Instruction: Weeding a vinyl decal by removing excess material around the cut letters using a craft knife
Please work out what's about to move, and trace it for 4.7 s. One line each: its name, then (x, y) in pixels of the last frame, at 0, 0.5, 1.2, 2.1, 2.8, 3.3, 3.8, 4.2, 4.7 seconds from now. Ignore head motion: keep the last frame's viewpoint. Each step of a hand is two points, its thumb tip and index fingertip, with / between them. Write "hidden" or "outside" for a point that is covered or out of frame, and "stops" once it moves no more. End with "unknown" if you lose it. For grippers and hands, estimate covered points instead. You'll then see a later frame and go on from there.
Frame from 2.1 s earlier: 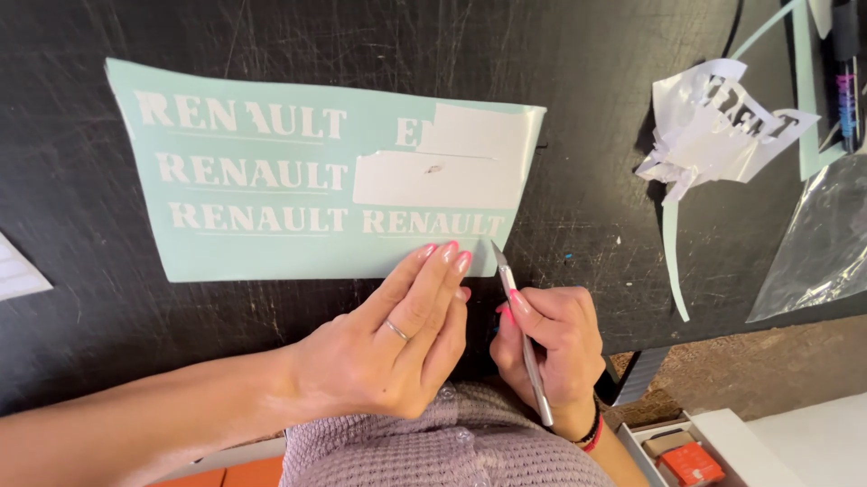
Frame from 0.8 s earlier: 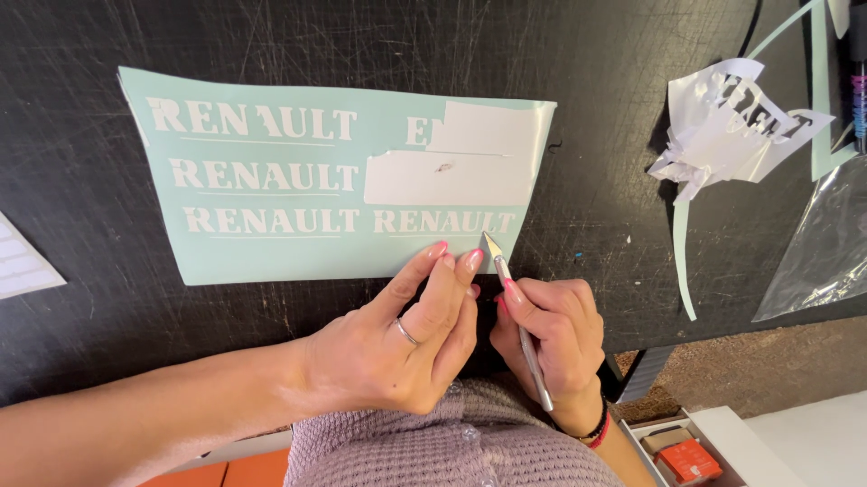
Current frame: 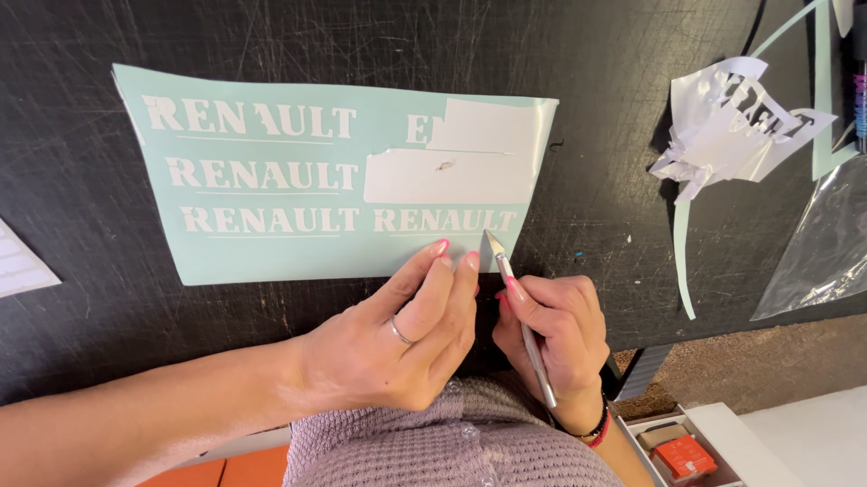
silver craft knife: (523, 319) (535, 335) (527, 326) (537, 322) stops
left hand: (469, 303)/(472, 276) (470, 280)/(467, 276) (486, 280)/(492, 266) (482, 313)/(482, 281) (482, 309)/(483, 282) (485, 304)/(488, 277) (486, 299)/(489, 276) (484, 297)/(490, 275) (482, 304)/(489, 280)
right hand: (507, 291)/(511, 295) (525, 310)/(523, 309) (512, 301)/(525, 297) (525, 305)/(532, 298) stops

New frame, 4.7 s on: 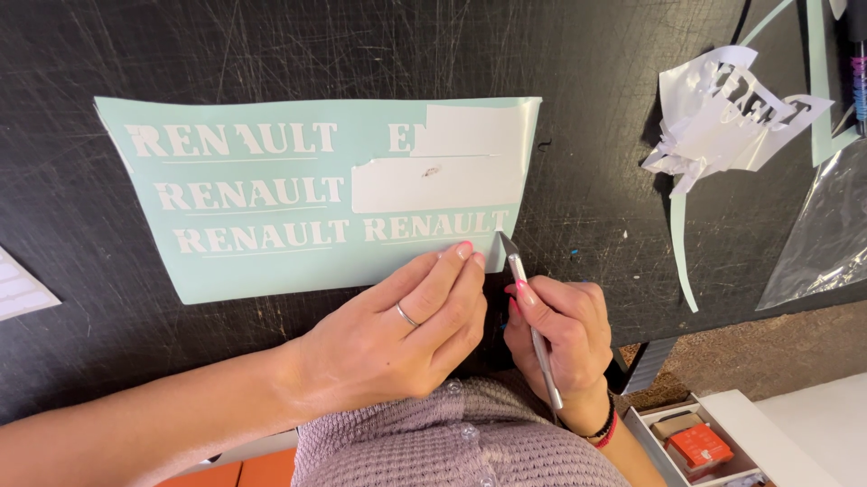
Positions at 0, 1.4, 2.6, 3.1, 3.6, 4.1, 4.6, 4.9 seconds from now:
silver craft knife: (532, 321) (609, 351) (518, 327) (537, 329) (517, 292) (652, 292) (536, 346) (528, 329)
left hand: (473, 308)/(480, 283) (500, 360)/(481, 351) (468, 337)/(477, 297) (468, 343)/(469, 307) (467, 344)/(470, 306) (471, 335)/(473, 307) (453, 314)/(469, 306) (452, 280)/(444, 260)
right hand: (515, 302)/(524, 295) (610, 323)/(609, 327) (501, 293)/(507, 289) (521, 296)/(528, 293) (495, 269)/(519, 236) (661, 265)/(647, 246) (521, 325)/(525, 307) (515, 315)/(507, 299)

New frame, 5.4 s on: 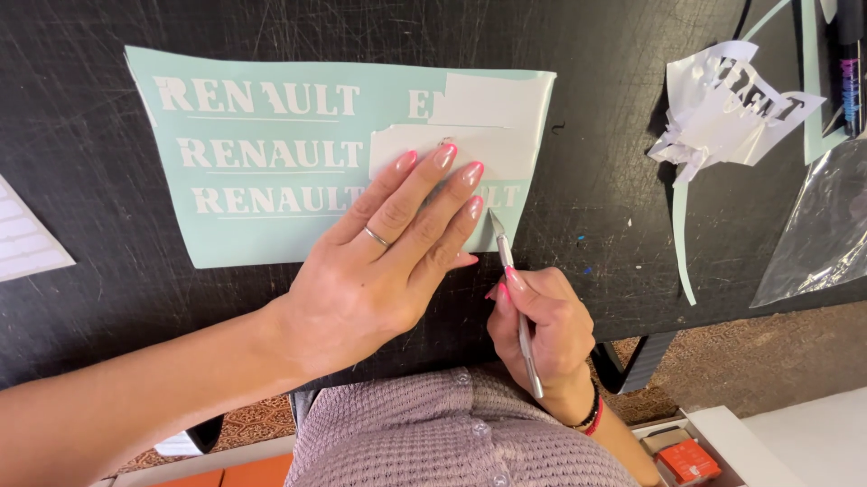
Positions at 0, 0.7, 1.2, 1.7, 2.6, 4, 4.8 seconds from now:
left hand: (484, 252)/(477, 196) (487, 253)/(492, 195) (484, 250)/(497, 196) (487, 257)/(471, 195) stops

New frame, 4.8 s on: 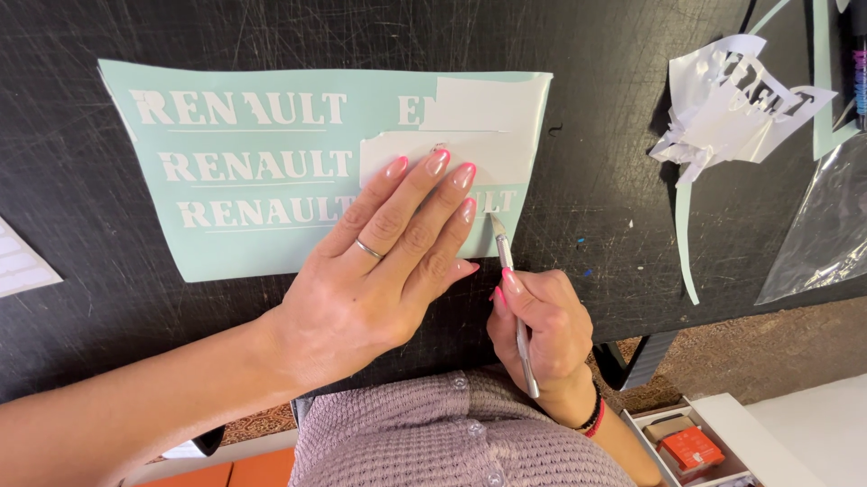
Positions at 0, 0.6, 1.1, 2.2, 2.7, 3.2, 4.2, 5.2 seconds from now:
silver craft knife: (516, 306) (515, 307) (525, 309) (518, 306) (515, 307) (509, 308) (533, 318) (522, 310)
left hand: (486, 266)/(469, 200) (493, 286)/(490, 193) (495, 277)/(487, 194) (478, 258)/(470, 198) (478, 258)/(469, 197) (472, 255)/(472, 195) (479, 264)/(482, 197) (491, 299)/(485, 201)
right hand: (502, 298)/(509, 282) (502, 298)/(508, 282) (514, 296)/(505, 281) (506, 297)/(508, 282) (502, 297)/(501, 279) (495, 297)/(502, 287) (524, 301)/(530, 296) (512, 295)/(516, 282)

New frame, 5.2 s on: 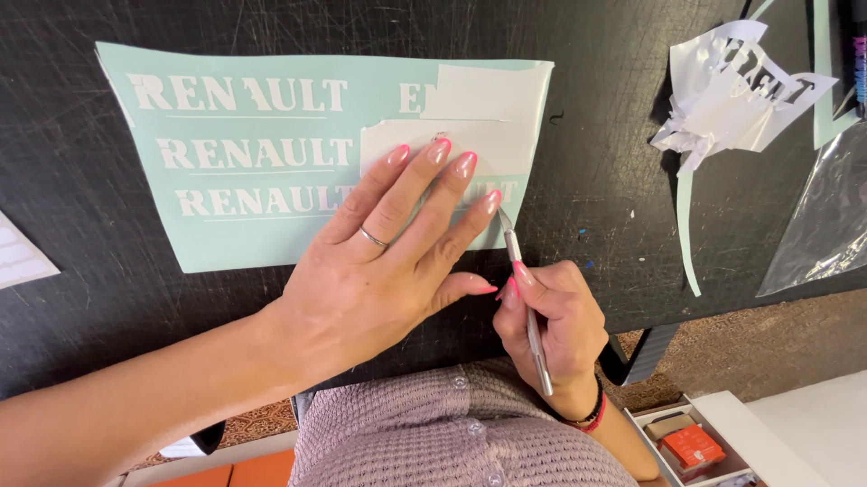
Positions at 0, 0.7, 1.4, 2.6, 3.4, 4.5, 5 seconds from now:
silver craft knife: (526, 300) (582, 287) (534, 301) (530, 298) (532, 299) (525, 302) (523, 301)
left hand: (495, 287)/(489, 188) (463, 255)/(488, 202) (506, 298)/(491, 189) (499, 288)/(490, 189) (493, 278)/(490, 190) (492, 262)/(488, 184) (495, 264)/(489, 182)
right hand: (515, 286)/(519, 273) (566, 280)/(581, 259) (521, 281)/(529, 266) (518, 277)/(524, 261) (521, 279)/(526, 266) (514, 280)/(522, 267) (510, 280)/(520, 270)

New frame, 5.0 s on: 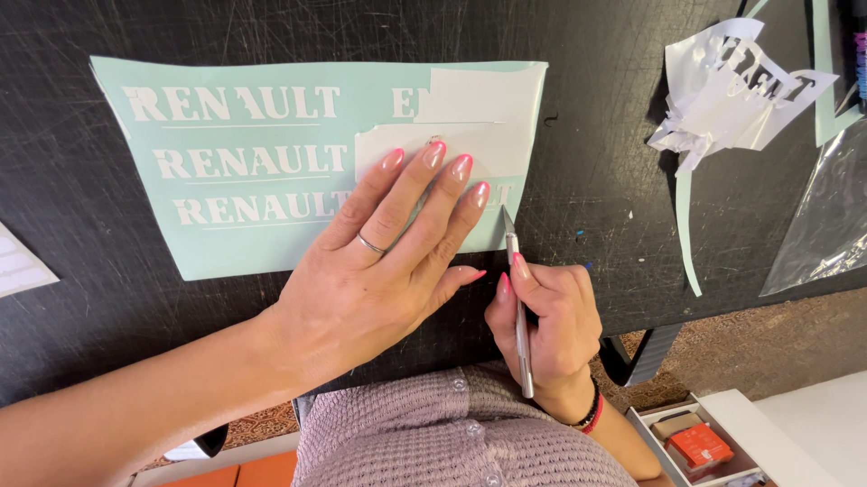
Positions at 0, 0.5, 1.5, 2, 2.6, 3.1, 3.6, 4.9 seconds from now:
silver craft knife: (519, 302) (529, 310) (574, 285) (546, 281) (444, 265) (515, 267) (472, 247) (502, 249)
mint green vinyl decal sheet with white RENAULT lettering: (328, 161) (324, 160) (329, 159) (329, 150) (307, 142) (314, 137) (313, 146) (311, 132)
left hand: (489, 265)/(481, 184) (505, 276)/(504, 186) (484, 326)/(460, 249) (464, 318)/(455, 242) (457, 310)/(432, 229) (453, 312)/(437, 225) (450, 306)/(437, 221) (453, 314)/(443, 223)
right hand: (506, 281)/(516, 271) (517, 289)/(523, 276) (544, 243)/(541, 221) (509, 244)/(499, 227) (417, 213)/(425, 184) (496, 229)/(481, 190) (446, 208)/(450, 167) (458, 202)/(471, 208)

